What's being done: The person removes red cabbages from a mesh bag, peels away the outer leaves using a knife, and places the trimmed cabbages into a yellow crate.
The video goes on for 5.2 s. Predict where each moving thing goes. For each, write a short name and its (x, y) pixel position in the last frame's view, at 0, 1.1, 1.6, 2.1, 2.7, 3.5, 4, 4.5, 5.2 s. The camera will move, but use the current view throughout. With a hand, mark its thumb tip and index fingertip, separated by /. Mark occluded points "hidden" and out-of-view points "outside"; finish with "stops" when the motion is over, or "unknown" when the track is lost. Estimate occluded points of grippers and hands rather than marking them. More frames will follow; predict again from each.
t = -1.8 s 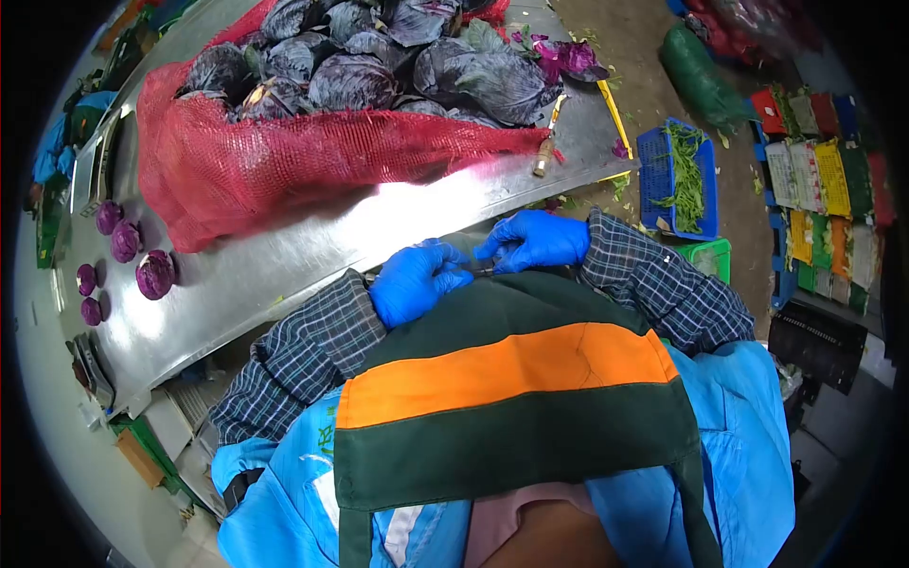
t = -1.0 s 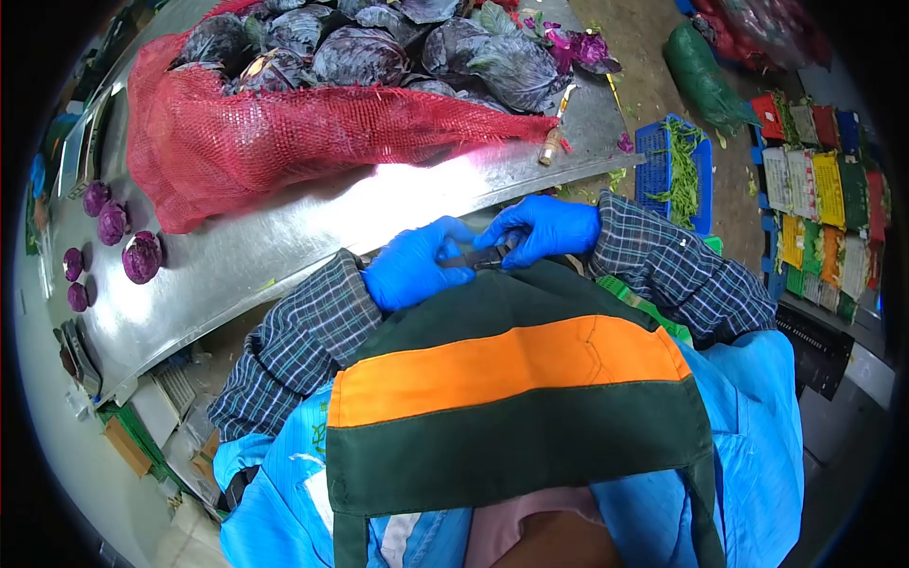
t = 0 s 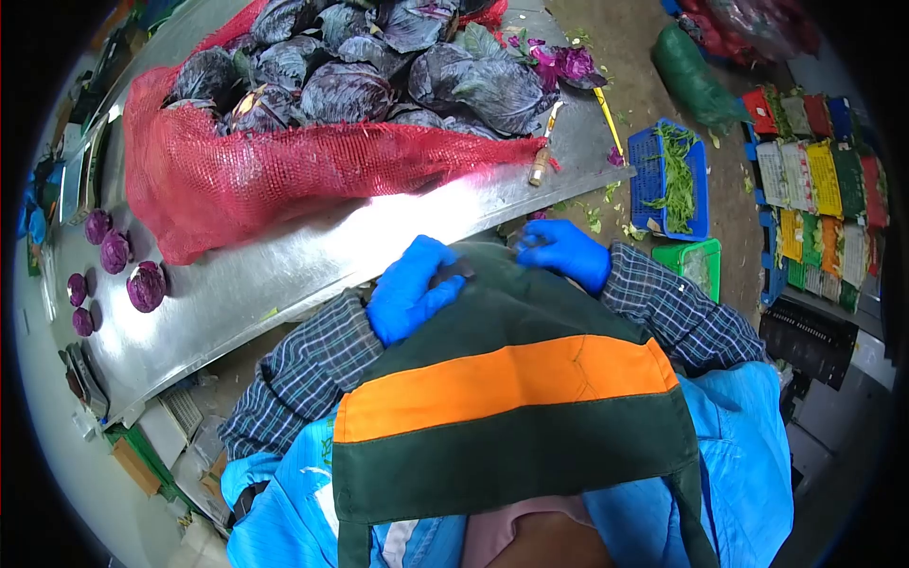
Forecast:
black waist bag with strap: (454, 271) hidden (250, 426) (246, 280) (262, 244) stops
knife with wooden handle: (545, 145) (545, 145) (545, 145) (545, 145) (545, 145) (576, 85) (604, 80) (590, 84) (568, 91)
red cabbage: (504, 92) (504, 92) (504, 92) (504, 92) (503, 98) (519, 124) (511, 129) (512, 127) (516, 117)
left hand: (458, 279)/(452, 266) (418, 399)/(423, 394) (288, 514)/(276, 495) (285, 361)/(273, 335) (514, 82)/(508, 40) (539, 138)/(522, 93) (535, 135)/(512, 86) (542, 132)/(509, 83) (548, 121)/(516, 77)
right hand: (522, 274)/(524, 266) (590, 279)/(584, 282) (545, 225)/(530, 221) (533, 220)/(524, 213) (539, 156)/(552, 131) (554, 106)/(562, 92) (591, 93)/(589, 100) (558, 140)/(560, 129) (571, 121)/(568, 109)

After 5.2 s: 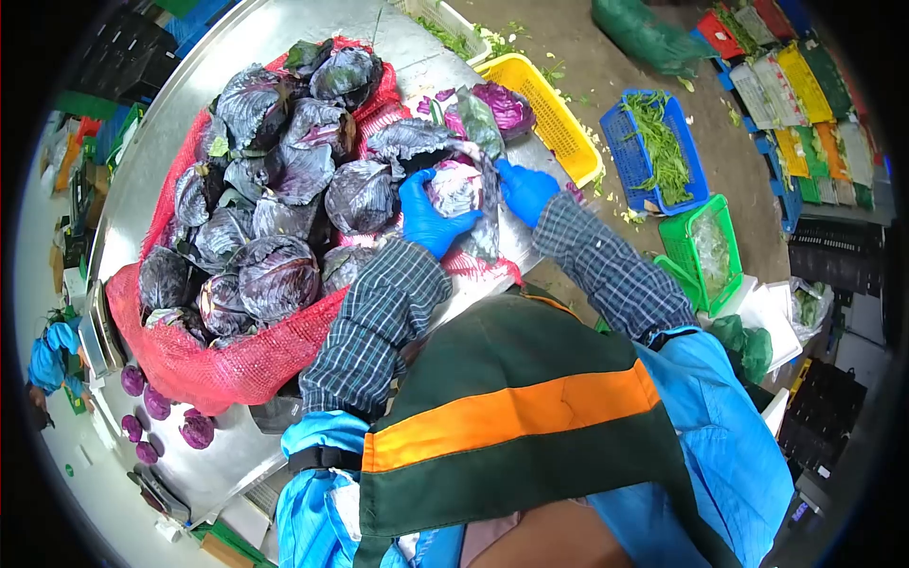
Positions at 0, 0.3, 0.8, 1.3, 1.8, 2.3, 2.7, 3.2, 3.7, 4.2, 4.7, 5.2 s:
knife with wooden handle: (489, 160) (498, 147) (511, 127) (478, 174) (482, 190) hidden hidden hidden hidden (503, 184) (485, 179) (511, 175)
red cabbage: (454, 193) (454, 200) (444, 212) (452, 196) (457, 199) (470, 198) (461, 214) (471, 205) (473, 212) (480, 203) (479, 204) (476, 210)
bunch of loose purple cabbage leaves: (503, 109) (503, 109) (517, 96) hidden hidden hidden hidden hidden hidden hidden hidden hidden
left hand: (476, 210)/(427, 173) (472, 210)/(429, 177) (439, 242)/(413, 199) (456, 220)/(424, 207) (480, 227)/(439, 181) (494, 218)/(453, 162) (458, 239)/(459, 180) (491, 230)/(447, 169) (451, 237)/(472, 183) (500, 235)/(464, 179) (498, 221)/(464, 169) (486, 244)/(454, 187)
right hand: (506, 189)/(500, 173) (503, 197)/(497, 169) (525, 155)/(519, 134) (472, 191)/(471, 183) (479, 205)/(480, 177) (493, 204)/(489, 172) (514, 175)/(511, 153) (498, 208)/(488, 176) (524, 178)/(526, 158) (503, 198)/(504, 185) (508, 199)/(497, 169) (501, 194)/(505, 174)

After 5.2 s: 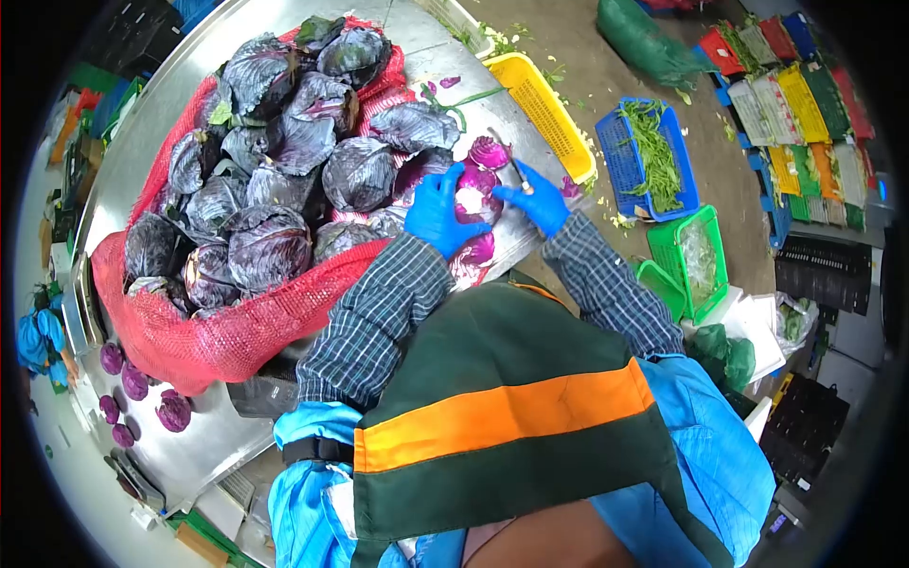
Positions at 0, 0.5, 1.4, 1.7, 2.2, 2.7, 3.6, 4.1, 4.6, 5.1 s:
knife with wooden handle: (511, 162) (516, 169) (478, 163) (460, 152) (470, 125) (462, 133) (431, 161) (330, 222) (420, 96) (480, 207)
red cabbage: (473, 197) (487, 196) (468, 208) (462, 210) (440, 183) (451, 217) (402, 262) (296, 325) (144, 342) (127, 392)
left hand: (484, 227)/(456, 168) (488, 233)/(464, 167) (473, 249)/(446, 188) (478, 239)/(441, 183) (380, 168)/(437, 154) (408, 177)/(446, 172) (409, 215)/(409, 193) (316, 257)/(324, 225) (195, 324)/(174, 297) (119, 398)/(126, 384)
right hand: (500, 180)/(505, 162) (504, 205)/(505, 203) (470, 185)/(479, 189) (472, 186)/(475, 155) (477, 143)/(461, 137) (457, 177)/(454, 160) (457, 218)/(453, 197) (364, 304)/(353, 249) (408, 164)/(424, 156) (465, 226)/(466, 207)

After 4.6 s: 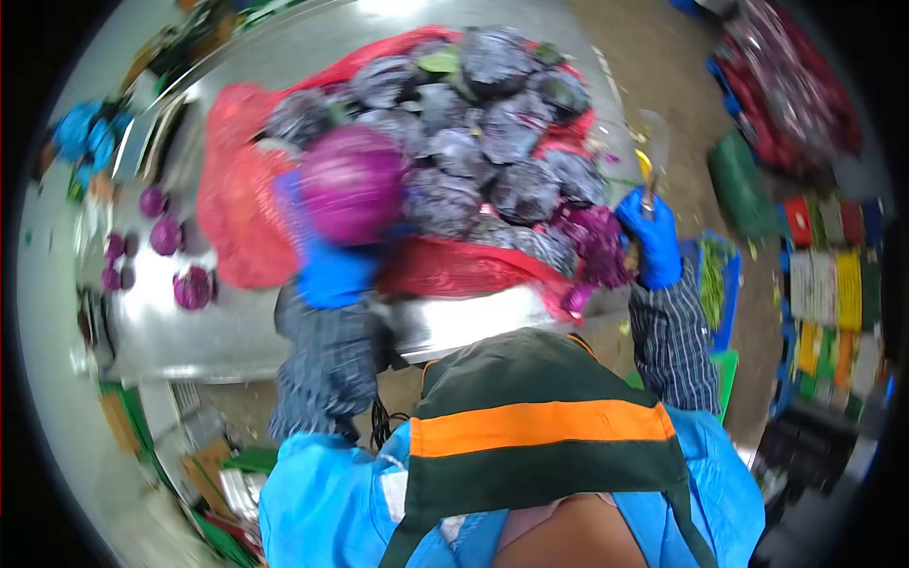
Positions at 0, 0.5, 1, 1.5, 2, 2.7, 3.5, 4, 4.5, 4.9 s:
knife with wooden handle: (652, 173) (608, 267) (651, 197) (569, 194) (631, 238) (623, 232) (625, 242) (627, 225) (660, 223) (645, 220)
red cabbage: (351, 185) (175, 239) (256, 37) stops
red cabbage: (525, 192) (525, 192) (525, 192) (535, 201) (600, 227) (608, 217) (593, 216) (593, 216) (621, 237) (599, 224)
left hand: (360, 214)/(356, 176) (160, 234)/(173, 228) (528, 202)/(517, 185) (547, 216)/(525, 171) (600, 263)/(603, 197) (611, 247)/(600, 188) (604, 235)/(573, 184) (606, 237)/(583, 191) (605, 260)/(626, 226) (590, 233)/(581, 207)
right hand: (620, 210)/(629, 212) (592, 275)/(594, 262) (633, 207)/(640, 195) (553, 196)/(547, 201) (609, 255)/(618, 236) (617, 256)/(620, 246) (615, 257)/(624, 236) (619, 246)/(623, 229) (679, 233)/(671, 221) (629, 234)/(632, 219)

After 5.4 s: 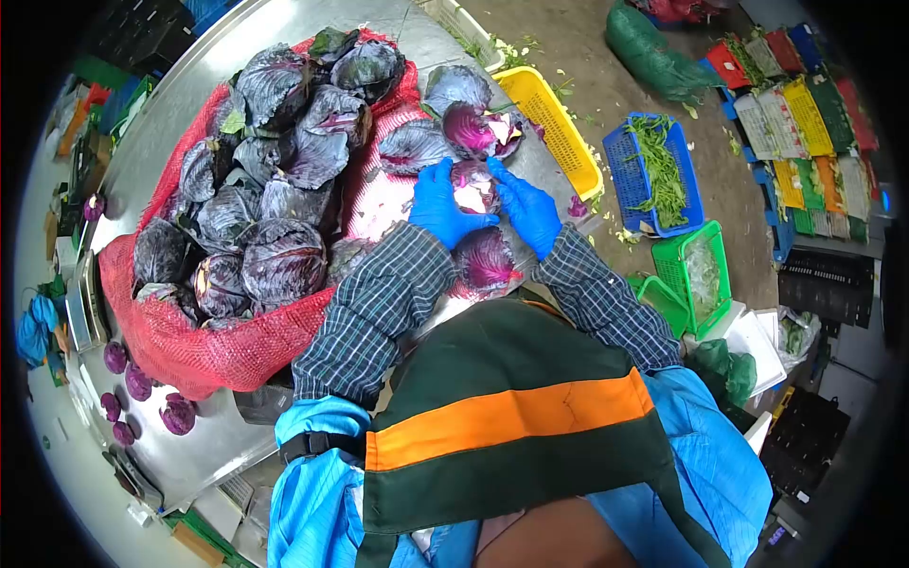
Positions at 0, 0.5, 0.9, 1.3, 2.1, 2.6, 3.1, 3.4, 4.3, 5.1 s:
knife with wooden handle: (508, 154) (504, 155) (539, 158) (535, 157) (529, 155) (526, 163) (522, 173) (520, 179) hidden (549, 192)
red cabbage: (470, 190) (484, 178) (476, 204) (476, 191) (490, 202) (493, 186) (508, 188) (492, 204) (494, 198) (488, 192)
left hand: (493, 222)/(443, 160) (506, 211)/(456, 145) (471, 231)/(475, 159) (494, 220)/(454, 166) (475, 224)/(501, 164) (512, 219)/(472, 156) (514, 221)/(494, 153) (493, 246)/(481, 170) (497, 241)/(481, 171) (499, 231)/(473, 158)
right hand: (500, 191)/(494, 164) (512, 168)/(511, 153) (528, 178)/(546, 146) (498, 196)/(497, 161) (524, 174)/(536, 136) (519, 192)/(523, 158) (550, 155)/(545, 137) (502, 204)/(512, 166) (537, 167)/(542, 150) (537, 211)/(543, 196)

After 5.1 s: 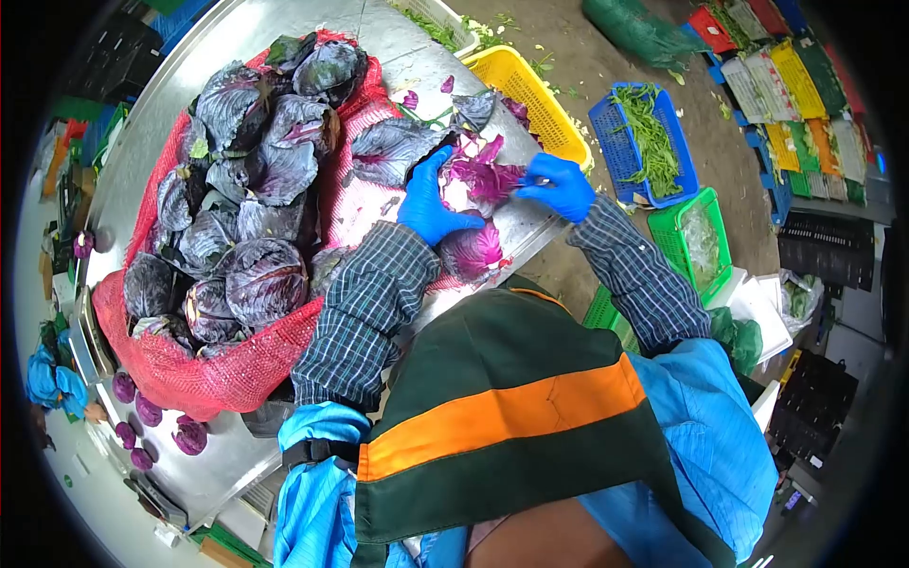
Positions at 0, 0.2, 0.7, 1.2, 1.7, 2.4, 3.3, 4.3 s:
knife with wooden handle: (528, 180) (537, 179) (472, 197) (506, 191) (466, 184) (470, 165) (482, 171) (512, 140)
red cabbage: (464, 186) (468, 185) (470, 187) (471, 185) (463, 178) (466, 198) (452, 187) (448, 197)
left hand: (480, 226)/(445, 152) (485, 218)/(445, 149) (492, 220)/(450, 154) (493, 217)/(441, 154) (489, 207)/(435, 153) (488, 230)/(449, 159) (477, 223)/(422, 164) (462, 236)/(416, 172)
right hand: (518, 201)/(523, 184) (516, 200)/(521, 171) (493, 216)/(493, 197) (511, 195)/(516, 184) (482, 207)/(480, 186) (484, 186)/(492, 173) (479, 209)/(483, 165) (494, 177)/(503, 164)

